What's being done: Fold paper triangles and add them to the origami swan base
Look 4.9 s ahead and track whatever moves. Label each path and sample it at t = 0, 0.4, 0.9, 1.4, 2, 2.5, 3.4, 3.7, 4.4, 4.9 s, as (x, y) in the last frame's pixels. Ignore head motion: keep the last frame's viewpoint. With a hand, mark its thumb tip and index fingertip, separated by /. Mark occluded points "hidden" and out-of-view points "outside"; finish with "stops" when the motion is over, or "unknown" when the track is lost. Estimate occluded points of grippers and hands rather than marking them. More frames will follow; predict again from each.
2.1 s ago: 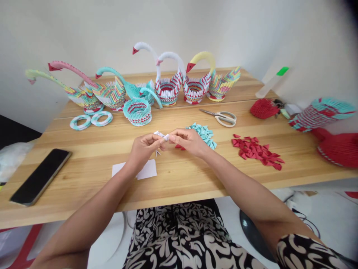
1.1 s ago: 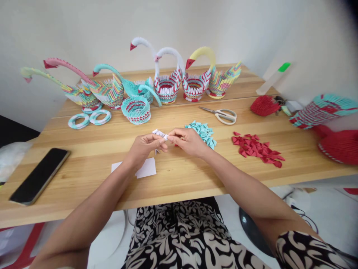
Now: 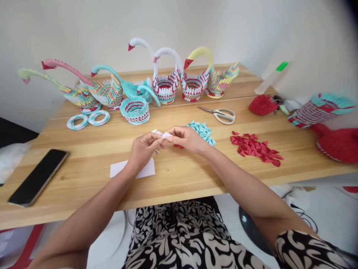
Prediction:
left hand: (166, 139)/(163, 141) (167, 141)/(163, 145) (167, 140)/(163, 144) (168, 140)/(164, 147) (165, 138)/(163, 143) (165, 139)/(160, 136) (162, 140)/(164, 137) (161, 138)/(162, 136) (160, 139)/(162, 140) (163, 141)/(168, 133)
right hand: (167, 138)/(166, 140) (168, 131)/(169, 140) (167, 136)/(169, 141) (166, 135)/(169, 139) (166, 135)/(169, 141) (166, 137)/(164, 135) stops

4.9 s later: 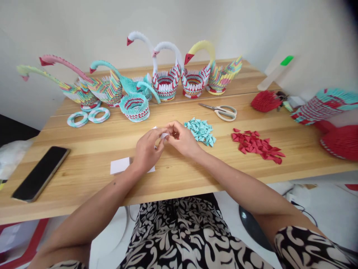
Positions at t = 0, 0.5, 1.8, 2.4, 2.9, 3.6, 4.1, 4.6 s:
left hand: (163, 138)/(168, 130) (164, 138)/(162, 127) (161, 138)/(166, 128) (163, 135)/(164, 133) (160, 135)/(162, 139) (161, 136)/(161, 141) (157, 133)/(159, 139) (160, 137)/(159, 139)

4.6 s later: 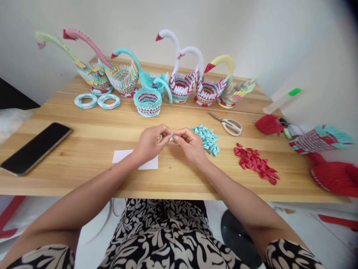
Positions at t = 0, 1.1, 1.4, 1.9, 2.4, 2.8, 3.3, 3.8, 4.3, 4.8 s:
right hand: (173, 136)/(172, 135) (175, 134)/(173, 135) (174, 134)/(174, 137) (174, 135)/(176, 133) (173, 136)/(172, 128) (175, 134)/(173, 134) (175, 135)/(173, 132) (180, 135)/(172, 137) (177, 134)/(175, 133) (178, 136)/(176, 138)

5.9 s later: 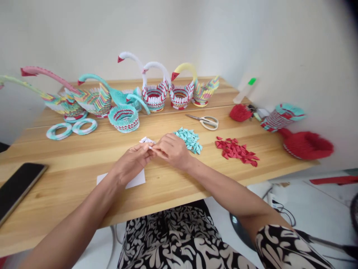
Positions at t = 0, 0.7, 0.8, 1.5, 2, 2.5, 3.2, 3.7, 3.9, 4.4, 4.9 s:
small white folded paper piece: (150, 148) (138, 136) (137, 135) (139, 138) (140, 139) (139, 138) (135, 134) (138, 136) stops
scissors with cream handles: (205, 121) (202, 120) (203, 122) (167, 151) (168, 152) (168, 152) (165, 149) (165, 149) (165, 149) (165, 150) (161, 151)
left hand: (151, 145)/(154, 145) (136, 135)/(137, 133) (135, 134)/(136, 133) (137, 136)/(139, 135) (139, 137)/(141, 135) (138, 136)/(140, 135) (134, 133)/(135, 132) (136, 135)/(138, 134) (136, 135)/(138, 133) (136, 135)/(137, 134) (139, 135)/(139, 134)
right hand: (152, 149)/(155, 152) (204, 123)/(202, 122) (207, 122)/(203, 119) (174, 155)/(165, 149) (176, 155)/(166, 148) (174, 155)/(166, 148) (167, 152)/(159, 147) (168, 152)/(161, 147) (168, 152)/(161, 148) (169, 153)/(161, 147) (166, 155)/(159, 147)

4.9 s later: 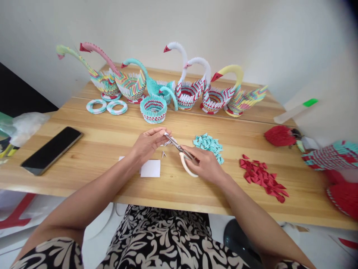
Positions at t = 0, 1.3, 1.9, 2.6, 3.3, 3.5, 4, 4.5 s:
small white folded paper piece: (166, 134) (166, 134) (164, 131) (167, 134) (163, 131) (164, 132) (167, 137) (175, 143)
scissors with cream handles: (183, 153) (186, 154) (188, 155) (186, 155) (224, 128) (227, 131) (235, 138) (235, 138)
left hand: (167, 131)/(166, 130) (167, 132)/(167, 131) (163, 129)/(163, 128) (167, 132)/(167, 131) (162, 128)/(163, 129) (164, 128)/(163, 131) (169, 134)/(167, 136) (177, 142)/(172, 142)
right hand: (187, 158)/(181, 148) (188, 157)/(182, 147) (190, 158)/(182, 149) (188, 158)/(181, 148) (221, 135)/(229, 118) (228, 136)/(233, 123) (213, 134)/(209, 131) (176, 142)/(175, 143)

